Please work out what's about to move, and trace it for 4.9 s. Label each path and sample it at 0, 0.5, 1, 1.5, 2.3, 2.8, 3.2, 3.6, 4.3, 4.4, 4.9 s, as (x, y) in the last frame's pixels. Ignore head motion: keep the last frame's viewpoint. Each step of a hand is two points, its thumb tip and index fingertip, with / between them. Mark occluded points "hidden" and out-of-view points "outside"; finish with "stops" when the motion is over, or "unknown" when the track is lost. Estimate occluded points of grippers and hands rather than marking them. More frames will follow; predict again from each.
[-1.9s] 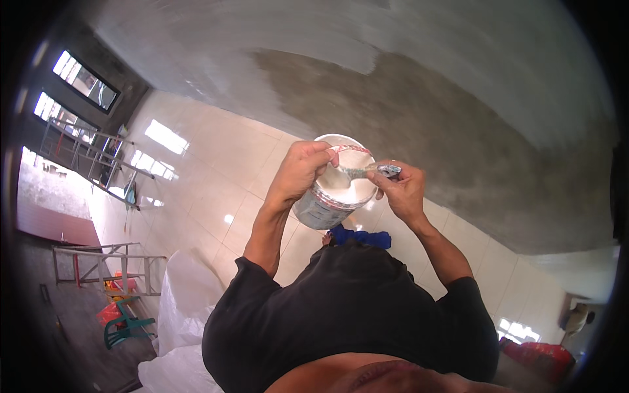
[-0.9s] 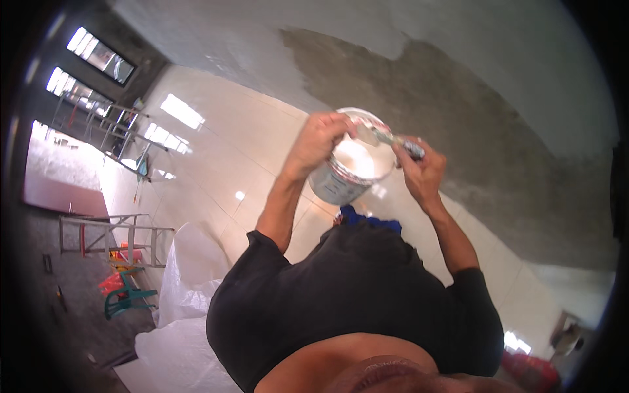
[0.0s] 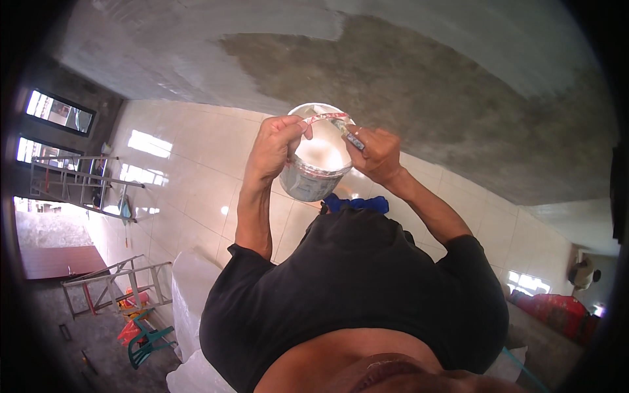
paint bucket: (317, 155) (317, 156) (315, 154) (315, 153) (310, 148) (311, 147) (313, 149) (310, 147) (272, 142) (274, 141) (276, 139)
paintbrush: (342, 129) (338, 140) (340, 128) (337, 135) (325, 134) (339, 129) (333, 138) (412, 97) (424, 59) (451, 75) (419, 57)
left hand: (302, 123)/(307, 138) (302, 119)/(308, 131) (300, 120)/(305, 133) (299, 119)/(305, 132) (292, 118)/(296, 131) (292, 116)/(295, 129) (290, 116)/(295, 128) (280, 120)/(285, 130) (236, 117)/(241, 127) stops
right hand: (349, 139)/(349, 129) (352, 138)/(353, 135) (348, 137)/(350, 126) (350, 134)/(352, 130) (336, 137)/(339, 133) (338, 137)/(341, 127) (349, 140)/(349, 136) (427, 113)/(428, 108) (427, 73)/(431, 72) (451, 88)/(455, 88) (405, 65)/(415, 65)

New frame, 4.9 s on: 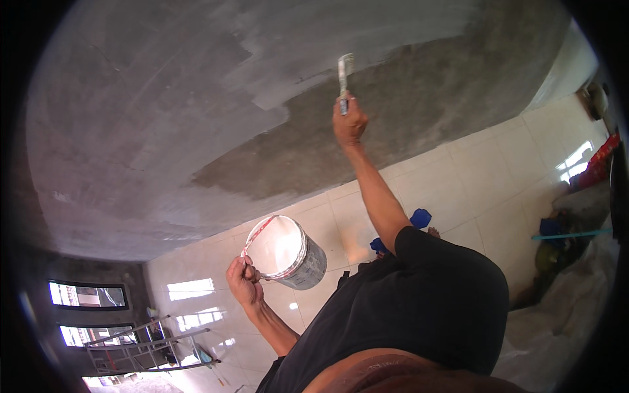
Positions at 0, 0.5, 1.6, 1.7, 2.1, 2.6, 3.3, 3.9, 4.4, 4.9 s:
paint bucket: (285, 253) (278, 266) (284, 259) (284, 259) (283, 259) (285, 260) (281, 261) (278, 255) (273, 252) (270, 254)
paintbrush: (344, 83) (256, 119) (328, 89) (314, 101) (415, 61) (414, 53) (463, 51) (361, 109) (285, 234) (289, 236)
left hand: (238, 259)/(248, 264) (228, 270)/(236, 274) (227, 265)/(235, 267) (226, 265)/(234, 268) (223, 268)/(233, 271) (226, 266)/(235, 268) (234, 270)/(243, 273) (239, 250)/(250, 257) (242, 238)/(254, 244) (244, 235)/(257, 243)
right hand: (339, 100)/(347, 92) (268, 131)/(268, 122) (333, 108)/(337, 98) (330, 112)/(333, 102) (425, 72)/(429, 68) (406, 68)/(414, 64) (473, 63)/(477, 62) (397, 99)/(390, 88) (305, 225)/(297, 223) (304, 228)/(298, 224)

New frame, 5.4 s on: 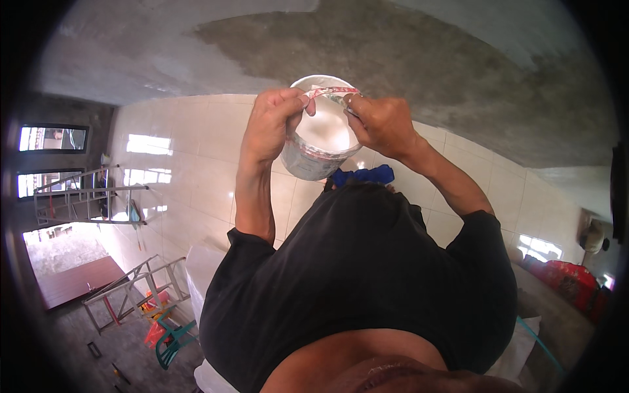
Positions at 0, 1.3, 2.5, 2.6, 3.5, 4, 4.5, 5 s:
paint bucket: (320, 130) (325, 135) (312, 129) (308, 126) (251, 135) (260, 123) (253, 137) (254, 134)
paintbrush: (339, 100) (343, 122) (339, 103) (346, 108) (375, 15) (444, 43) (318, 7) (413, 24)
left hand: (304, 96)/(309, 113) (302, 98)/(308, 112) (285, 98)/(292, 110) (279, 96)/(286, 109) (208, 119)/(216, 126) (208, 116)/(216, 122) (203, 124)/(211, 129) (199, 123)/(207, 125)
right hand: (353, 117)/(350, 105) (358, 114)/(354, 108) (356, 111)/(355, 101) (368, 113)/(365, 105) (384, 30)/(386, 27) (429, 51)/(438, 53) (313, 25)/(320, 19) (421, 42)/(426, 41)

